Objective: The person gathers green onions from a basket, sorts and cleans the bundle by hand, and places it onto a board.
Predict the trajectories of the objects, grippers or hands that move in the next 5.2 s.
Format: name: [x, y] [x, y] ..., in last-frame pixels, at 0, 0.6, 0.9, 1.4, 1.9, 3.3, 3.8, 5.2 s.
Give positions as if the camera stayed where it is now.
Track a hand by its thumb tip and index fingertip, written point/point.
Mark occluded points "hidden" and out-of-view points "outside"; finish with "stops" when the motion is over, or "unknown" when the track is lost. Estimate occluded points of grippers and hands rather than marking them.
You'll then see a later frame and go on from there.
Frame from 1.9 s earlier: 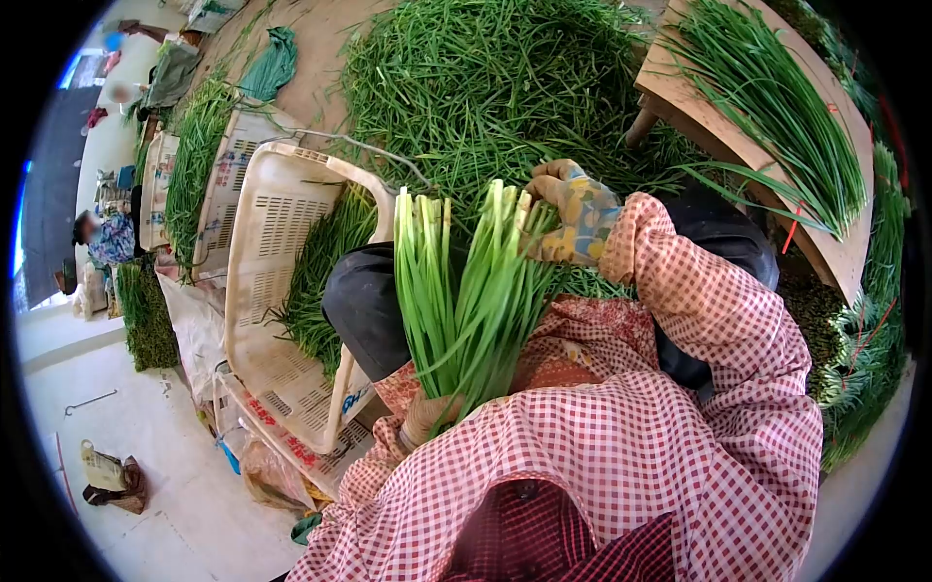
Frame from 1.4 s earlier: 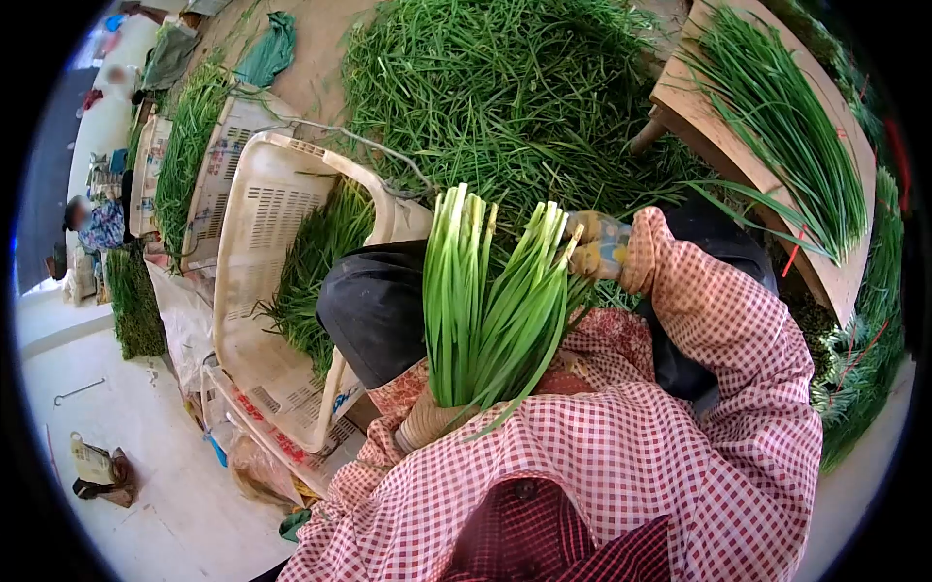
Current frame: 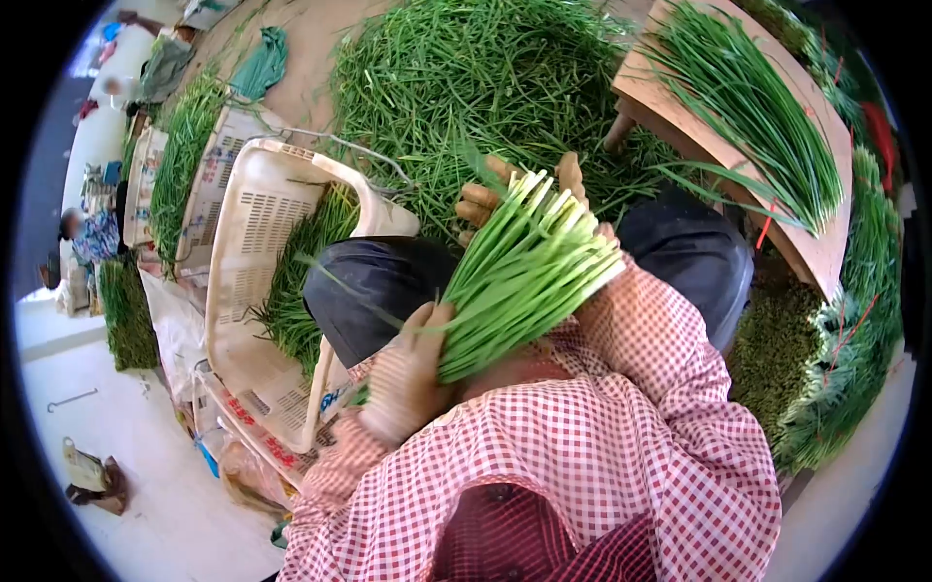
bunch of green onions: [517, 279] [551, 312] [490, 293] [493, 290] [496, 285] [481, 287] [467, 282] [456, 277]
left hand: [463, 367]/[445, 305] [498, 398]/[522, 312] [485, 382]/[480, 314] [491, 372]/[471, 309] [497, 362]/[480, 308] [476, 389]/[474, 321] [473, 372]/[471, 313] [456, 368]/[456, 307]
right hand: [566, 162]/[492, 165] [555, 163]/[531, 173] [581, 128]/[566, 120] [559, 159]/[548, 161] [492, 251]/[501, 220] [525, 175]/[460, 196] [525, 260]/[521, 244] [566, 168]/[565, 139]

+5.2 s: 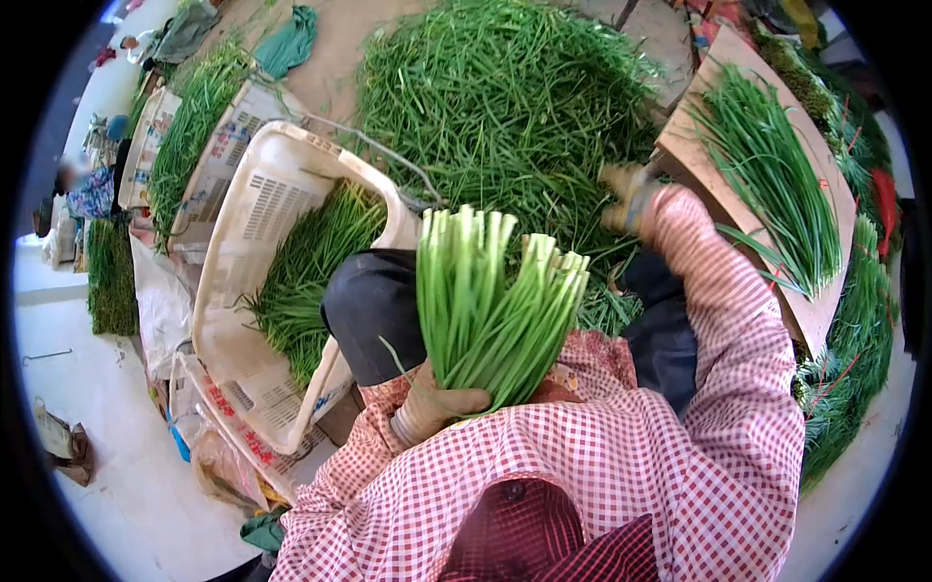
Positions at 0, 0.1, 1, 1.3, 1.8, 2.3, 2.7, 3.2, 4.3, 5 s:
bunch of green onions: [492, 308] [483, 305] [579, 344] [522, 328] [572, 337] [614, 134] [516, 161] [556, 228] [817, 211] [810, 193]
left hand: [487, 400]/[485, 336] [478, 405]/[487, 336] [591, 396]/[610, 279] [554, 347]/[507, 246] [570, 353]/[572, 271] [301, 291]/[284, 269] [380, 335]/[368, 320] [578, 280]/[535, 186] [792, 246]/[828, 213] [797, 243]/[820, 217]
right hand: [600, 212]/[602, 182] [578, 294]/[569, 258] [565, 209]/[535, 227] [623, 224]/[546, 237] [584, 254]/[589, 228] [650, 47]/[665, 23] [612, 24]/[623, 8] [596, 183]/[617, 172] [843, 266]/[844, 266] [794, 256]/[834, 221]

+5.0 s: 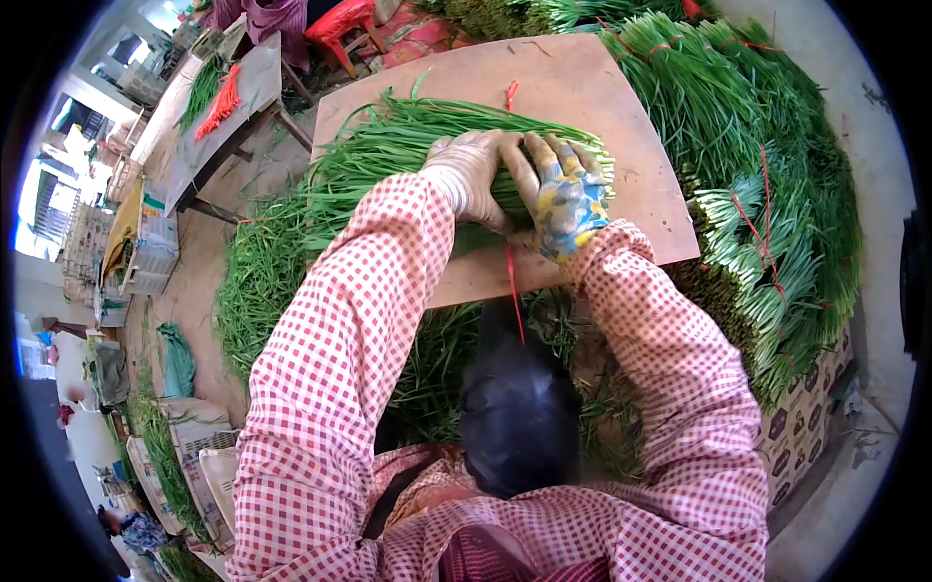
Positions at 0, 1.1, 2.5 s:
bunch of green onions: [459, 163] [458, 175] [401, 185]
left hand: [505, 225]/[517, 147] [508, 241]/[512, 140] [531, 241]/[543, 210]
right hand: [523, 233]/[511, 143] [591, 170]/[600, 135] [541, 216]/[518, 134]

